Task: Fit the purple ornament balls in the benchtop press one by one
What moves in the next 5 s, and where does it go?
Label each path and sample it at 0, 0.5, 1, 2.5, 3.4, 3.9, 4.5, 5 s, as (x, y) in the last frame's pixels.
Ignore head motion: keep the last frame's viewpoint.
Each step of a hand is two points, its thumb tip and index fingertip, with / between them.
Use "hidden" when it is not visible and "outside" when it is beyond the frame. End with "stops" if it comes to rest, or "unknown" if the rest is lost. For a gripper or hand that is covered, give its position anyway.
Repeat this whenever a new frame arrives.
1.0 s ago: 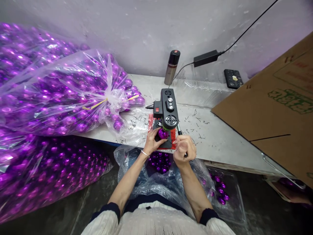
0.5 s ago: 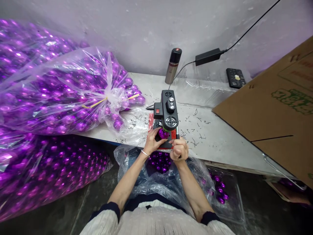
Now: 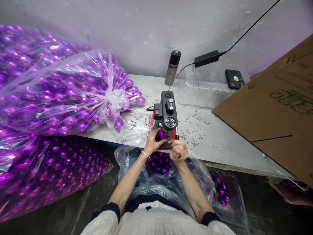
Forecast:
purple ornament ball: (163, 134) (163, 134) (163, 133) (163, 134) (163, 134) (163, 134) (160, 149) hidden
black press lever handle: (179, 148) (178, 149) (178, 149) (181, 147) (177, 148) (183, 145) stops
left hand: (167, 140)/(162, 129) (167, 140)/(162, 128) (167, 140)/(162, 129) (167, 139)/(162, 128) (167, 140)/(162, 129) (167, 140)/(162, 129) (163, 158)/(157, 142) (154, 144)/(156, 142)
right hand: (176, 151)/(171, 151) (176, 150)/(171, 151) (176, 150)/(170, 150) (178, 146)/(173, 150) (175, 150)/(170, 150) (180, 144)/(175, 150) stops

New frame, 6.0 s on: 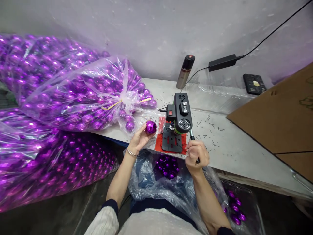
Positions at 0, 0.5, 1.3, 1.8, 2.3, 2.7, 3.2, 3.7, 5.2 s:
purple ornament ball: (151, 127) (155, 139) (163, 136) (172, 137) (173, 138) (173, 138) (173, 138) (173, 138) hidden
black press lever handle: (195, 150) (195, 150) (199, 148) (197, 149) (194, 151) (192, 153) (192, 153) (202, 147) (196, 150)
left hand: (147, 123)/(150, 121) (151, 134)/(156, 132) (167, 139)/(162, 131) (174, 142)/(172, 131) (176, 144)/(172, 132) (176, 145)/(172, 132) (177, 144)/(173, 132) (177, 145)/(172, 132) (150, 121)/(149, 116)
right hand: (191, 148)/(186, 154) (192, 148)/(186, 154) (194, 144)/(189, 152) (193, 146)/(187, 153) (191, 151)/(185, 154) (191, 154)/(184, 155) (189, 154)/(183, 156) (198, 143)/(191, 152) (193, 145)/(188, 154)

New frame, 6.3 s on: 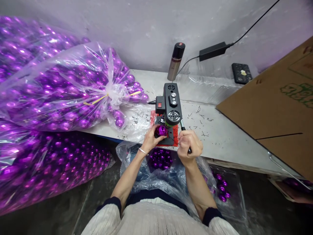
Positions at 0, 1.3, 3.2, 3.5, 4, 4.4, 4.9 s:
purple ornament ball: hidden hidden (142, 107) (146, 125) (163, 130) (164, 131) (165, 130)
black press lever handle: (186, 140) (182, 144) (184, 143) (184, 142) (184, 142) (184, 142) (182, 144)
left hand: (166, 136)/(161, 125) (169, 137)/(164, 125) (145, 107)/(142, 104) (144, 123)/(146, 123) (166, 135)/(161, 125) (168, 134)/(163, 125) (168, 135)/(164, 125)
right hand: (182, 137)/(178, 145) (180, 146)/(174, 148) (180, 140)/(176, 146) (181, 139)/(176, 146) (180, 139)/(175, 146) (181, 139)/(176, 146) (180, 143)/(174, 146)

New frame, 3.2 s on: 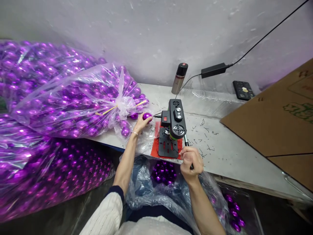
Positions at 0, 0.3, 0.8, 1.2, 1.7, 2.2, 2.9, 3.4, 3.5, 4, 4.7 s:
purple ornament ball: (147, 117) (150, 136) (167, 142) (169, 142) (170, 142) (169, 142) (170, 166) hidden hidden hidden hidden
purple ornament ball: hidden hidden (134, 116) (134, 116) (134, 116) (134, 116) (134, 116) (133, 116) (135, 118) (146, 129) (168, 142)
left hand: (150, 118)/(148, 115) (149, 134)/(150, 134) (170, 147)/(165, 137) (172, 146)/(168, 136) (173, 147)/(168, 137) (173, 147)/(168, 137) (174, 175)/(172, 160) (142, 120)/(139, 114) (142, 117)/(137, 110) (146, 126)/(147, 126) (171, 147)/(165, 135)

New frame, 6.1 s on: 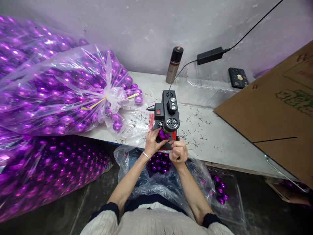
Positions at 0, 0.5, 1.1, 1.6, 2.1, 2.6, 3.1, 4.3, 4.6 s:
purple ornament ball: (164, 134) (165, 156) hidden hidden hidden hidden hidden hidden hidden
purple ornament ball: hidden hidden hidden (144, 112) (148, 131) (160, 133) (163, 134) (164, 134) (161, 136)
black press lever handle: (179, 149) (187, 147) (185, 149) (184, 149) (186, 147) (188, 146) (186, 148) (181, 149) (189, 145)
left hand: (168, 140)/(161, 129) (166, 161)/(165, 147) (139, 108)/(135, 100) (145, 111)/(142, 108) (147, 129)/(145, 123) (164, 138)/(158, 126) (168, 140)/(162, 128) (168, 140)/(162, 129) (166, 143)/(159, 131)
right hand: (177, 151)/(172, 153) (183, 143)/(178, 151) (180, 145)/(176, 153) (180, 146)/(176, 152) (183, 142)/(178, 150) (184, 141)/(177, 148) (181, 144)/(177, 151) (180, 150)/(174, 153) (185, 140)/(179, 149)

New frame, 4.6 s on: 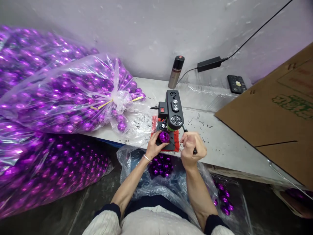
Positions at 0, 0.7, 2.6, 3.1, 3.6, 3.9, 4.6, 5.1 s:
purple ornament ball: hidden hidden (146, 126) (146, 126) (146, 126) (146, 127) (144, 131) (160, 133)
clear bag of purple balls with yellow tie: (69, 89) (69, 89) (54, 77) (66, 78) (69, 82) (70, 84) stops
left hand: (168, 144)/(162, 132) (145, 150)/(146, 146) unknown
right hand: (187, 139)/(181, 147) (178, 151)/(182, 142) (132, 105)/(132, 97) (132, 106)/(132, 97) (121, 124)/(122, 112) (145, 176)/(140, 173) (157, 175)/(153, 173) (163, 175)/(158, 172)

